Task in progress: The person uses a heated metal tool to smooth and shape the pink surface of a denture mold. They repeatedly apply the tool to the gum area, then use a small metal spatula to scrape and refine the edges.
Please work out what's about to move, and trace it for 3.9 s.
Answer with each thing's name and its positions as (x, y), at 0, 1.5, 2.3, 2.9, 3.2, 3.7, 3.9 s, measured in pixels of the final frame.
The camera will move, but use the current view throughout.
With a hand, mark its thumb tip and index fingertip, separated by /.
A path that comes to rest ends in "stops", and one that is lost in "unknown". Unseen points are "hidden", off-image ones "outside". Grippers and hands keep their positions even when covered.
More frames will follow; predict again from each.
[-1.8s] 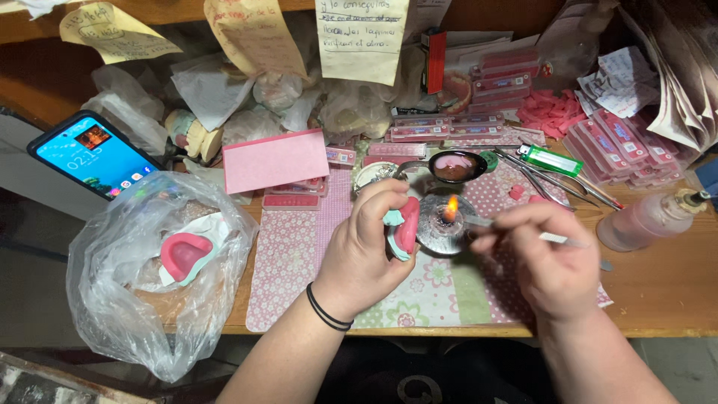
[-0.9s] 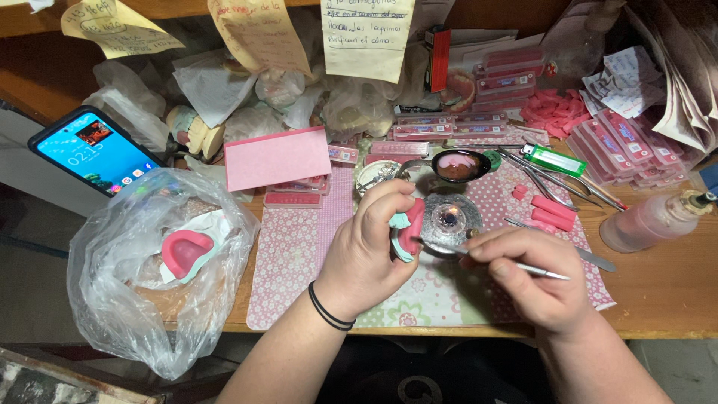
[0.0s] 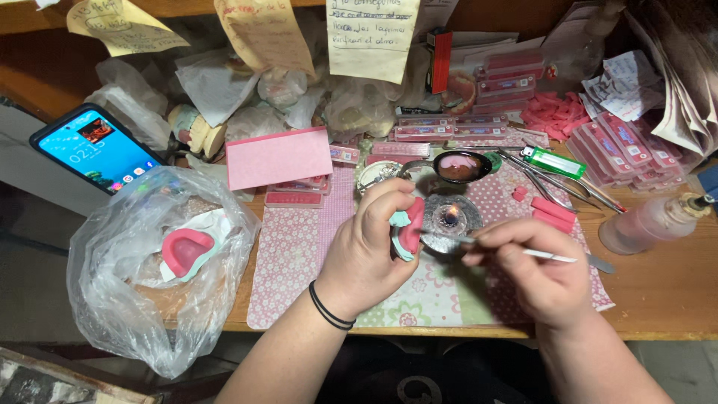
teal denture mold with pink wax rim: (408, 229) (402, 225) (406, 227) (396, 214) (397, 217) (401, 235) (395, 237)
long metal wax spatula: (498, 246) (479, 284) (523, 258) (586, 216) (529, 244) stops
small flat metal scalpel: (595, 261) (595, 261) (595, 261) (595, 261) (595, 261) (595, 261) (571, 239)
left hand: (408, 243)/(407, 199) (401, 247)/(401, 195) (414, 245)/(405, 193) (420, 253)/(387, 172) (419, 253)/(387, 175) (416, 272)/(398, 189) (408, 278)/(393, 196)
right hand: (500, 249)/(485, 244) (477, 298)/(457, 282) (504, 255)/(488, 245) (589, 215)/(562, 207) (548, 249)/(536, 239) (570, 254)/(562, 243) (587, 259)/(587, 247)

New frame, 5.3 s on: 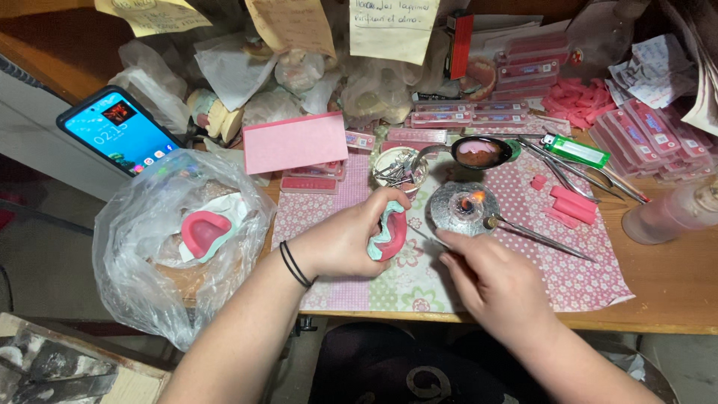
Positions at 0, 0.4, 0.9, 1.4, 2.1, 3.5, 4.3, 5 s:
small flat metal scalpel: (438, 242) (420, 230) (422, 230) (421, 230) (422, 232) (425, 238) (423, 241) (422, 244)
right hand: (445, 260)/(442, 235) (440, 254)/(430, 232) (443, 255)/(432, 234) (442, 256)/(430, 234) (438, 257)/(428, 235) (436, 260)/(427, 242) (435, 262)/(425, 245) (435, 264)/(426, 249)

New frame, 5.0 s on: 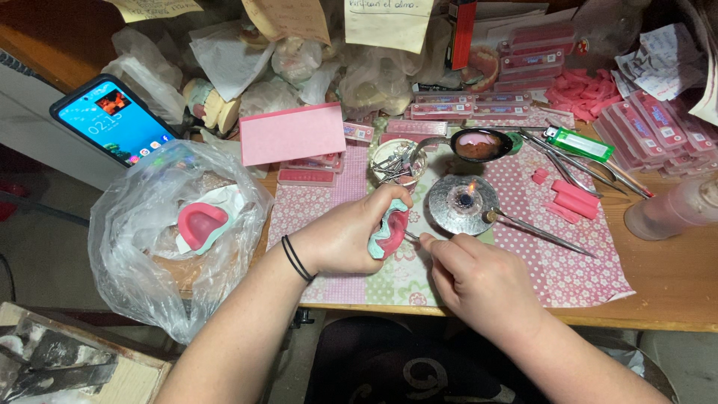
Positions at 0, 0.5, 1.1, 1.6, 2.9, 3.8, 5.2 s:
small flat metal scalpel: (418, 239) (419, 242) (418, 246) (420, 249) (420, 249) (493, 258) (523, 124)
right hand: (434, 259)/(425, 244) (434, 259)/(428, 250) (436, 264)/(426, 251) (434, 259)/(426, 250) (442, 259)/(434, 251) (532, 292)/(499, 255) (490, 132)/(512, 138)

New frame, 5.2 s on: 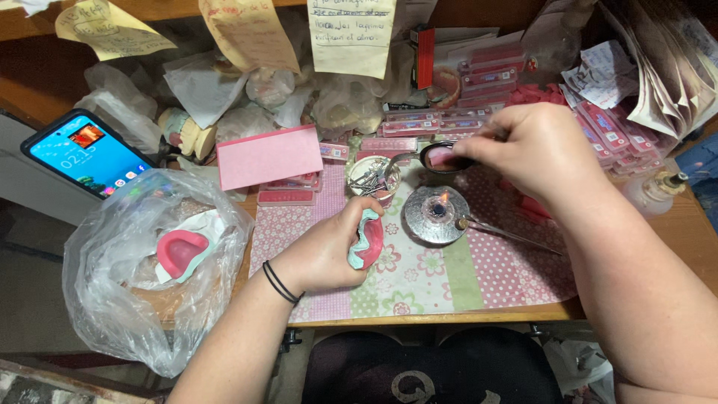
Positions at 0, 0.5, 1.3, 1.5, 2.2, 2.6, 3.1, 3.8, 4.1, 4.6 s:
teal denture mold with pink wax rim: (367, 239) (369, 239) (381, 245) (380, 246) (385, 256) (385, 257) (387, 258) stops
small flat metal scalpel: (482, 137) (458, 175) (415, 240) (417, 246) (417, 244) (412, 246) (410, 253) (412, 263) stops
left hand: (366, 270)/(380, 217) (387, 282)/(377, 210) (401, 288)/(391, 214) (400, 286)/(390, 213) (408, 277)/(387, 226) (407, 267)/(386, 227) (404, 264)/(387, 227) (396, 257)/(396, 229) stops
right hand: (455, 145)/(474, 150) (519, 222)/(510, 211) (429, 251)/(424, 242) (427, 257)/(428, 244) (388, 302)/(442, 252) (386, 296)/(437, 257) (388, 296)/(436, 266) (395, 284)/(433, 276) (397, 279)/(432, 278) (399, 276)/(435, 282)

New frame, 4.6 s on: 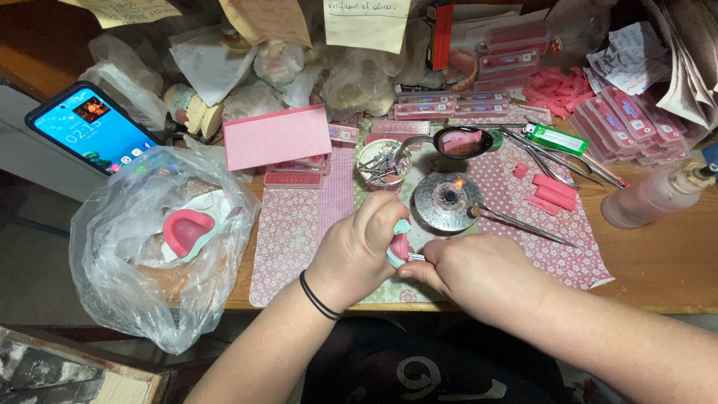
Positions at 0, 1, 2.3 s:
teal denture mold with pink wax rim: (398, 244) (383, 223) (387, 216)
small flat metal scalpel: (420, 257) (482, 203) hidden
left hand: (399, 244)/(405, 213) (398, 240)/(378, 188) (406, 249)/(380, 170)
right hand: (407, 266)/(443, 273) (481, 201)/(533, 227) (519, 181)/(525, 172)

